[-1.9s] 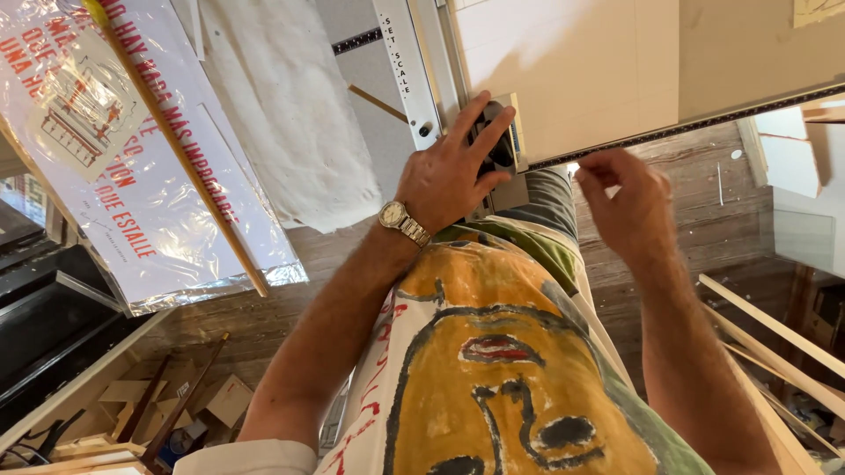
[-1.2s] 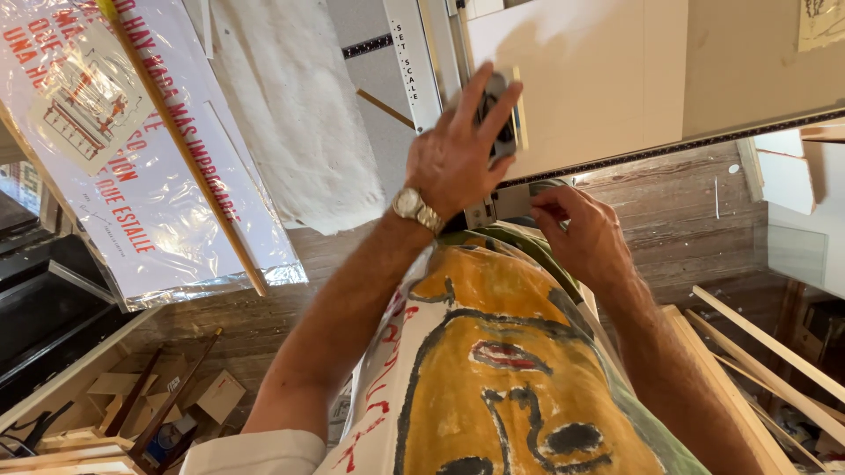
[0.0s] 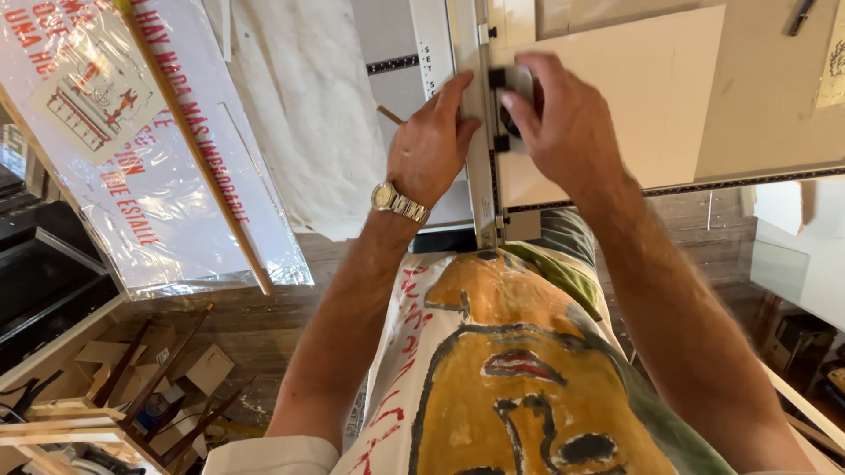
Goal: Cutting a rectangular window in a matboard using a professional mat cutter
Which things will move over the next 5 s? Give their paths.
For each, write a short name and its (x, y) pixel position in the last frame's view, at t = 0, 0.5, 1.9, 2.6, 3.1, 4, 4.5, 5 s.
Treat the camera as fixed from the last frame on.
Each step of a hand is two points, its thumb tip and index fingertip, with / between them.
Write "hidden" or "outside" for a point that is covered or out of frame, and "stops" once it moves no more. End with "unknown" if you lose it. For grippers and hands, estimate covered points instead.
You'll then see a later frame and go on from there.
silver and black mat cutter head: (516, 106) (521, 178) (520, 177) (520, 177) (520, 177) (522, 173) (517, 87) (519, 78)
white matboard: (618, 100) (618, 100) (600, 109) (600, 111) (600, 112) (625, 108) stops
left hand: (478, 121)/(470, 76) (486, 125)/(468, 58) (462, 164)/(454, 114) (461, 163)/(454, 115) (462, 164)/(455, 116) (483, 158)/(476, 117) (477, 158)/(476, 110) (478, 157)/(474, 110)
right hand: (507, 93)/(518, 63) (521, 199)/(536, 133) (697, 115)/(711, 87) (700, 115)/(707, 87) (697, 115)/(708, 86) (534, 214)/(538, 211) (533, 127)/(530, 137) (530, 121)/(535, 129)

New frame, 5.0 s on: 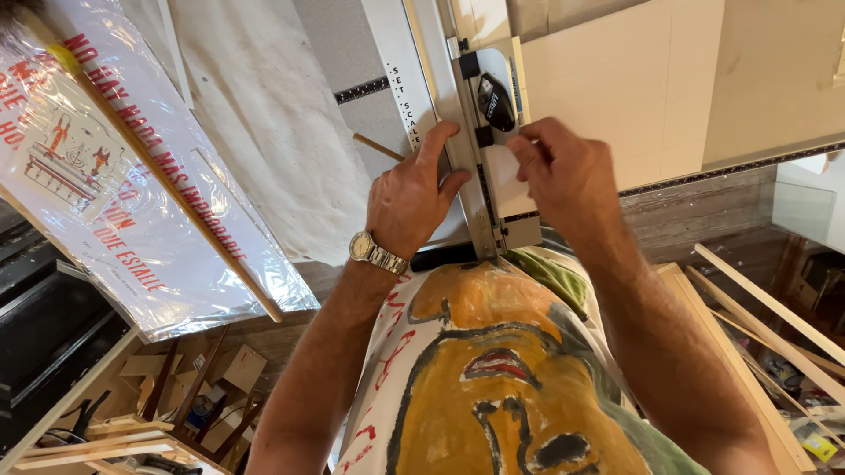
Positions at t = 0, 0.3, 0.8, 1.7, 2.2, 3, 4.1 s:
silver and black mat cutter head: (495, 95) (494, 100) (505, 169) (509, 190) stops
white matboard: (610, 99) (610, 99) (610, 99) (586, 116) (587, 113) stops
left hand: (464, 176)/(453, 129) (465, 175)/(449, 132) (471, 181)/(455, 141) (466, 178)/(452, 142) (466, 180)/(453, 144) (465, 179)/(453, 144) (513, 228)/(507, 183)
right hand: (513, 141)/(519, 147) (507, 64)/(523, 68) (508, 161)/(506, 131) (701, 115)/(707, 106) stops

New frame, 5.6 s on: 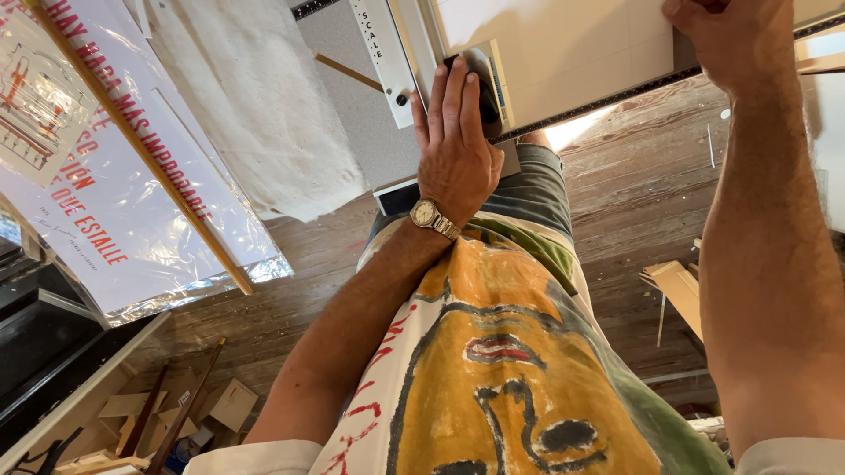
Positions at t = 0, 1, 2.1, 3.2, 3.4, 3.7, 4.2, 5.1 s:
silver and black mat cutter head: (481, 91) (483, 88) (489, 94) outside outside outside (484, 90) (487, 97)
white matboard: (561, 33) (566, 33) outside stops
left hand: (488, 140)/(472, 77) (487, 139)/(475, 77) (509, 150)/(501, 57) (465, 34)/outside (467, 29)/outside (447, 18)/outside (431, 37)/outside (437, 57)/outside
right hand: (671, 7)/(712, 17) (677, 9)/(712, 4) (506, 184)/(509, 177) (472, 44)/(489, 51) (469, 42)/(493, 51) outside (478, 102)/(485, 36) (479, 127)/(490, 53)

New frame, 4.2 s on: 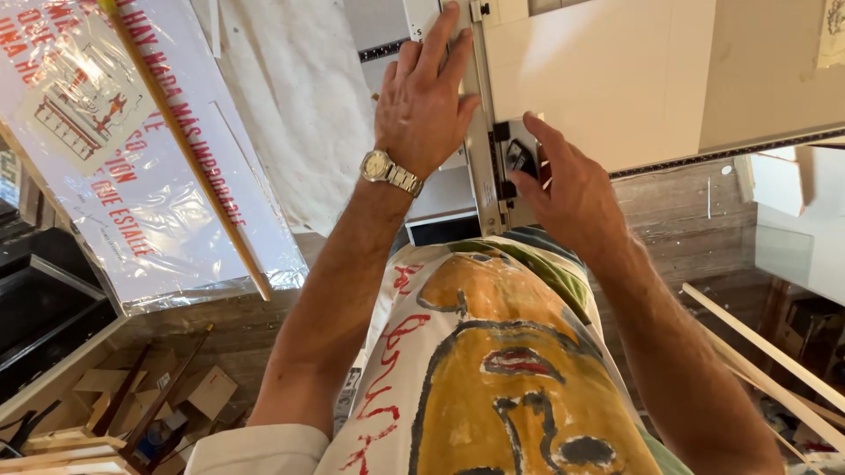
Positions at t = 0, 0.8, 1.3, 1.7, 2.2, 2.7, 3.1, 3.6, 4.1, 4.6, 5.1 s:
silver and black mat cutter head: (519, 156) (520, 159) (512, 111) (504, 65) (522, 54) outside outside outside outside outside hidden
white matboard: (601, 82) (601, 82) (601, 82) (601, 82) (601, 82) (601, 82) (592, 95) (643, 1) (599, 51) (595, 54) (608, 53)
hinged metal guide rail with scale: (469, 82) (469, 82) (469, 82) (469, 82) (469, 82) (447, 79) (446, 79) (414, 96) (448, 79) (451, 72) (447, 82)
left hand: (477, 101)/(466, 35) (481, 120)/(460, 2) (476, 120)/(455, 1) (471, 120)/(451, 2) (469, 119)/(451, 1) (473, 145)/(448, 136) (460, 159)/(460, 179) (411, 178)/(422, 220) (468, 166)/(465, 195) (473, 160)/(472, 189) (469, 162)/(459, 199)
right hand: (516, 173)/(530, 116) (513, 192)/(532, 130) (511, 133)/(531, 78) (504, 93)/(520, 23) (517, 63)/outside outside (565, 27)/(568, 16) (658, 108)/(664, 110) (717, 82)/(743, 62) (698, 58)/(726, 41) (736, 30)/(738, 19)

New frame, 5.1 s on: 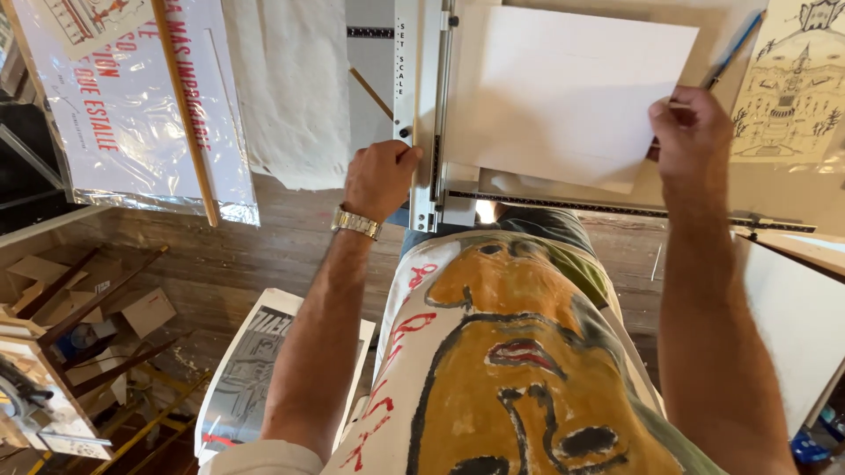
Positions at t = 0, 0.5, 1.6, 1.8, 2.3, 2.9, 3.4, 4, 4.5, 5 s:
white matboard: (565, 96) (543, 108) (535, 136) (535, 134) (536, 132) (539, 130) (539, 129) (543, 127) (551, 127) (551, 127)
hinged metal guide rail with scale: (420, 77) (426, 83) (426, 97) (427, 96) (428, 95) (429, 95) (429, 94) (431, 92) stops
left hand: (418, 151)/(400, 179) (418, 149)/(407, 176) (420, 148)/(407, 171) (419, 149)/(405, 169) (419, 148)/(408, 169) (421, 147)/(408, 168) (421, 147)/(409, 168) (419, 146)/(407, 158) stops
right hand: (652, 107)/(657, 99) (620, 125)/(649, 72) (612, 149)/(639, 100) (612, 149)/(639, 102) (613, 147)/(637, 98) (614, 146)/(640, 97) (612, 145)/(638, 97) (614, 145)/(640, 97) (687, 56)/(694, 48) (584, 8)/(601, 20)

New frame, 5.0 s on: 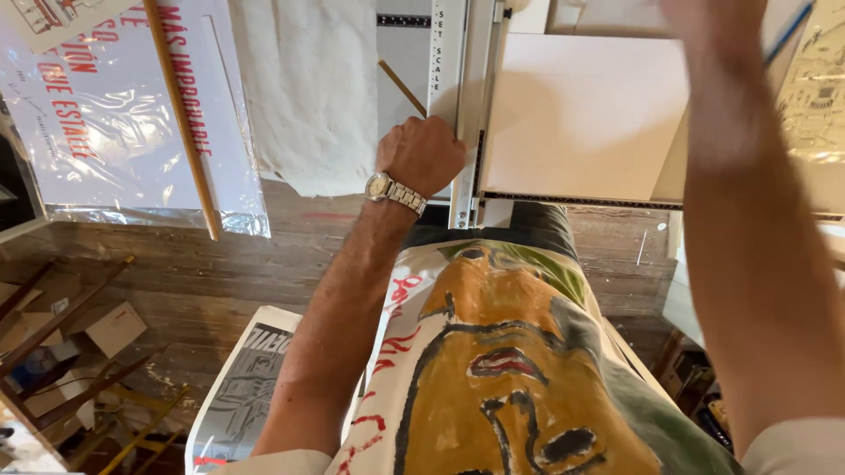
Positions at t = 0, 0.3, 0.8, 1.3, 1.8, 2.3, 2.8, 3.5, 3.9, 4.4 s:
silver and black mat cutter head: hidden (520, 117) (506, 131) (503, 159) (503, 159) (514, 97) (519, 64) (515, 102) (506, 155) (506, 155)
left hand: (450, 144)/(442, 155) (457, 140)/(440, 150) (460, 142)/(444, 166) (460, 150)/(446, 174) (464, 149)/(447, 172) (467, 138)/(451, 161) (471, 134)/(451, 153) (466, 141)/(447, 156) (467, 138)/(443, 163) (469, 143)/(445, 171)
right hand: outside/(661, 2) (505, 126)/(540, 72) (487, 143)/(526, 93) (513, 223)/(533, 195) (503, 225)/(509, 220) (520, 138)/(514, 157) (527, 100)/(519, 125) (515, 94)/(532, 62) (651, 119)/(669, 105) (679, 106)/(682, 103)

